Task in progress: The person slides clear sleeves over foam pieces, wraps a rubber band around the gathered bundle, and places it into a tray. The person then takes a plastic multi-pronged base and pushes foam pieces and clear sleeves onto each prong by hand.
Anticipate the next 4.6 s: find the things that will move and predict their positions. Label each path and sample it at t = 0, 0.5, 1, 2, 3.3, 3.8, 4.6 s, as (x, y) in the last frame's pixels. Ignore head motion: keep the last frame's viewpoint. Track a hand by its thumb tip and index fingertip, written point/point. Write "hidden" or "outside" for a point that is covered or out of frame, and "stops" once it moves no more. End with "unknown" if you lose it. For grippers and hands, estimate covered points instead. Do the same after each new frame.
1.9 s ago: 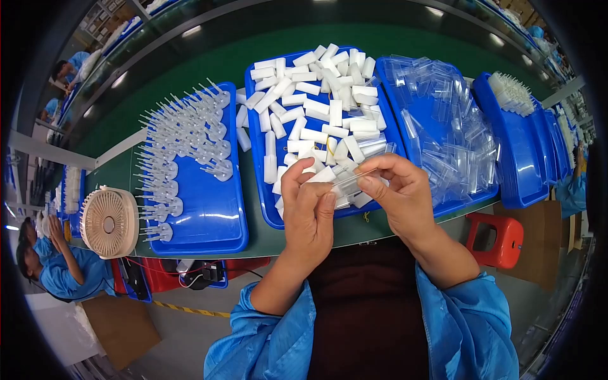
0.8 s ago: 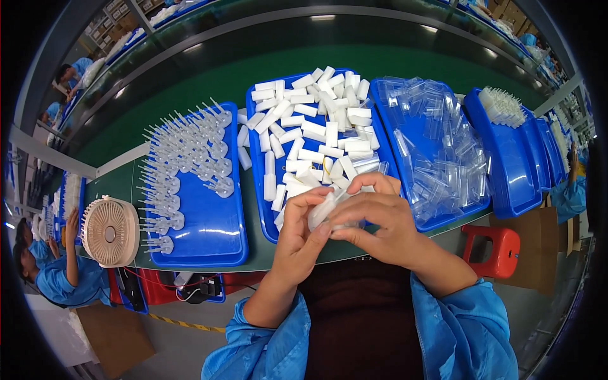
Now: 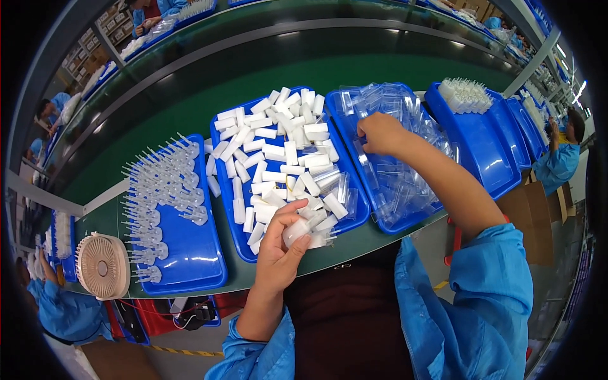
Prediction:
bundle of foam pieces on a pronged base: (300, 233) (296, 228) stops
clear plastic sleeve: hidden (346, 181) (318, 198) (312, 207) (301, 211) (292, 221) hidden
left hand: (309, 235)/(303, 220) (308, 231)/(299, 218) (304, 230)/(294, 218) (295, 224)/(289, 215) (296, 230)/(280, 212) (293, 243)/(274, 202) (294, 232)/(285, 213)
right hand: (367, 147)/(365, 137) (346, 172)/(344, 154) (316, 205)/(310, 178) (317, 209)/(308, 188) (307, 213)/(300, 194) (303, 250)/(294, 201) (384, 129)/(386, 115)

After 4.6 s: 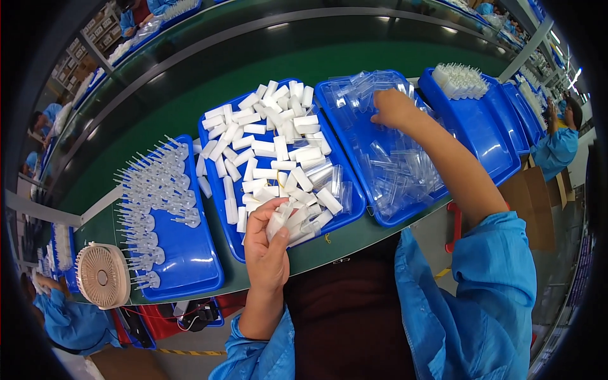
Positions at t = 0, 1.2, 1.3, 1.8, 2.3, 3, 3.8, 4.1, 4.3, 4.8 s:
bundle of foam pieces on a pronged base: (285, 224) (289, 227) (289, 226) (289, 223) (290, 219) (289, 215) (286, 220) (285, 228) (287, 231) (293, 236)
clear plastic sleeve: hidden (307, 197) (307, 197) (308, 199) (311, 201) (304, 204) (301, 213) (296, 229) (295, 236) hidden
left hand: (287, 230)/(277, 211) (302, 230)/(291, 218) (302, 229)/(292, 218) (300, 227)/(290, 215) (289, 220)/(286, 214) (286, 220)/(284, 217) (295, 238)/(265, 208) (316, 278)/(248, 219) (296, 274)/(234, 216) (303, 244)/(301, 227)
right hand: (377, 118)/(378, 103) (311, 205)/(300, 177) (312, 205)/(301, 179) (314, 207)/(303, 182) (316, 208)/(311, 186) (309, 211)/(303, 190) (312, 214)/(311, 193) (300, 235)/(304, 221) (304, 238)/(308, 225) (315, 261)/(311, 247)

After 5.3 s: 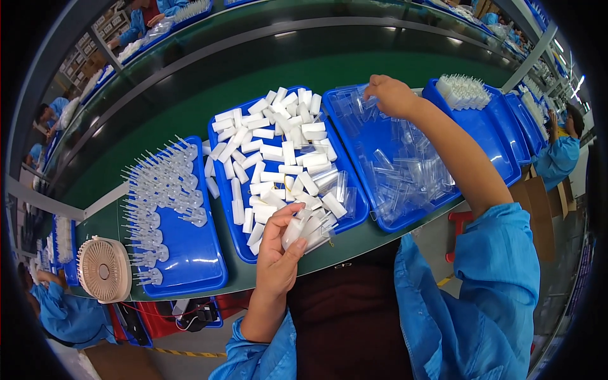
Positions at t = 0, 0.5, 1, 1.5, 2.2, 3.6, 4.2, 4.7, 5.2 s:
bundle of foam pieces on a pronged base: (305, 230) (299, 228) (298, 224) (299, 225) (297, 225) (299, 226) (302, 231) (309, 270) (273, 250)
clear plastic sleeve: hidden (368, 107) (344, 187) (320, 200) (317, 204) (313, 212) (308, 236) hidden hidden
left hand: (306, 241)/(296, 218) (302, 237)/(292, 218) (308, 233)/(299, 219) (308, 233)/(298, 220) (302, 226)/(295, 217) (300, 239)/(296, 222) (311, 252)/(275, 213) (328, 298)/(324, 230) (299, 268)/(287, 232)
right hand: (382, 100)/(369, 96) (382, 111)/(371, 105) (333, 187)/(330, 164) (322, 202)/(313, 183) (321, 208)/(312, 185) (320, 218)/(312, 201) (314, 245)/(312, 230) (327, 294)/(315, 280) (298, 184)/(292, 181)

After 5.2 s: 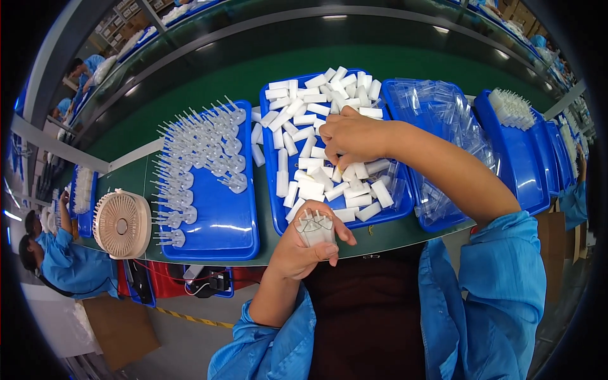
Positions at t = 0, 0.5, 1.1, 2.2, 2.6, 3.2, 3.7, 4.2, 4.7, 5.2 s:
bundle of foam pieces on a pronged base: (315, 229) (312, 217) (313, 223) (327, 220) (367, 228) (378, 238) (386, 231) (378, 217) (385, 218) (399, 230)
yellow rubber band: (337, 160) (327, 170) (354, 228) (369, 222) (362, 228) (361, 240) (371, 237) (385, 216) (391, 216) (389, 230)
left hand: (339, 251)/(333, 212) (343, 228)/(333, 207) (340, 233)/(331, 212) (356, 229)/(286, 163) (375, 237)/(334, 174) (390, 250)/(350, 168) (397, 253)/(350, 168) (383, 234)/(367, 188) (369, 227)/(369, 183) (374, 213)/(392, 195)
right hand: (345, 167)/(339, 162) (347, 173)/(349, 163) (367, 225)/(370, 217) (416, 230)/(399, 194) (356, 241)/(355, 210) (353, 256)/(367, 233) (364, 254)/(375, 228) (393, 207)/(384, 193) (400, 204)/(390, 192) (374, 256)/(386, 219)

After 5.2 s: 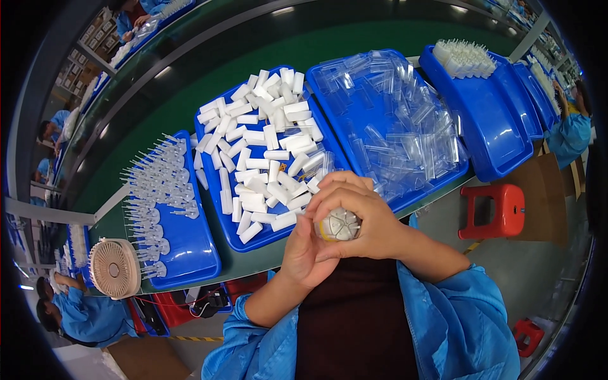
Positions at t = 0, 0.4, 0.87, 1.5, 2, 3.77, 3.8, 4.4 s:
bundle of foam pieces on a pronged base: (339, 225) (350, 235) (475, 121) (470, 81) hidden hidden hidden hidden
yellow rubber band: (323, 229) (404, 175) (474, 120) hidden hidden hidden hidden hidden
white foam piece: hidden hidden hidden hidden hidden (305, 205) (306, 206) (305, 241)
left hand: (305, 215)/(333, 188) (329, 231)/(345, 185) (337, 252)/(351, 203) (220, 267)/(219, 246) (174, 253)/(166, 246) (304, 268)/(302, 257) (305, 267)/(303, 256) (297, 259)/(291, 246)
right hand: (319, 256)/(320, 218) (322, 262)/(331, 235) (482, 115)/(476, 105) (475, 71)/(469, 72) (425, 73)/(423, 42) (310, 185)/(298, 177) (311, 189)/(301, 179) (314, 231)/(315, 224)

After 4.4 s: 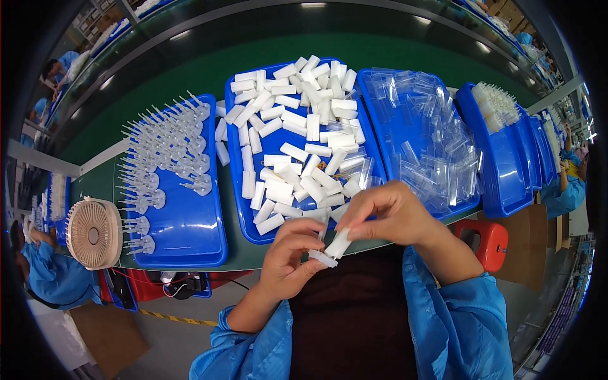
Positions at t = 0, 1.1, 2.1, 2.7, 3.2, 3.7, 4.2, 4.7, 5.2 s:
plastic multi-pronged base: (323, 257) (297, 239) (326, 259) (309, 267) (282, 246) (299, 243) (310, 244) (315, 254) (293, 249)
white foam piece: (338, 244) (312, 223) (344, 249) (335, 259) (298, 224) (311, 225) (327, 229) (340, 244) (316, 229)
white foam piece: hidden (302, 170) (345, 214) (318, 257) (282, 224) (305, 223) (320, 226) (332, 245) (306, 227)
white foam piece: (294, 152) (294, 152) (294, 152) (294, 152) (273, 149) (295, 157) (322, 192) (322, 238) (292, 228)
left hand: (325, 261)/(321, 247) (300, 247)/(305, 240) (325, 270)/(334, 263) (312, 272)/(308, 258) (286, 254)/(272, 243) (304, 250)/(303, 244) (317, 251)/(318, 244) (319, 257)/(309, 244) (299, 255)/(288, 242)
right hand: (349, 235)/(352, 229) (316, 173)/(297, 166) (355, 210)/(344, 199) (332, 255)/(324, 244) (277, 151)/(267, 140) (290, 156)/(281, 153) (318, 191)/(297, 170) (331, 241)/(326, 227) (322, 127)/(310, 124)

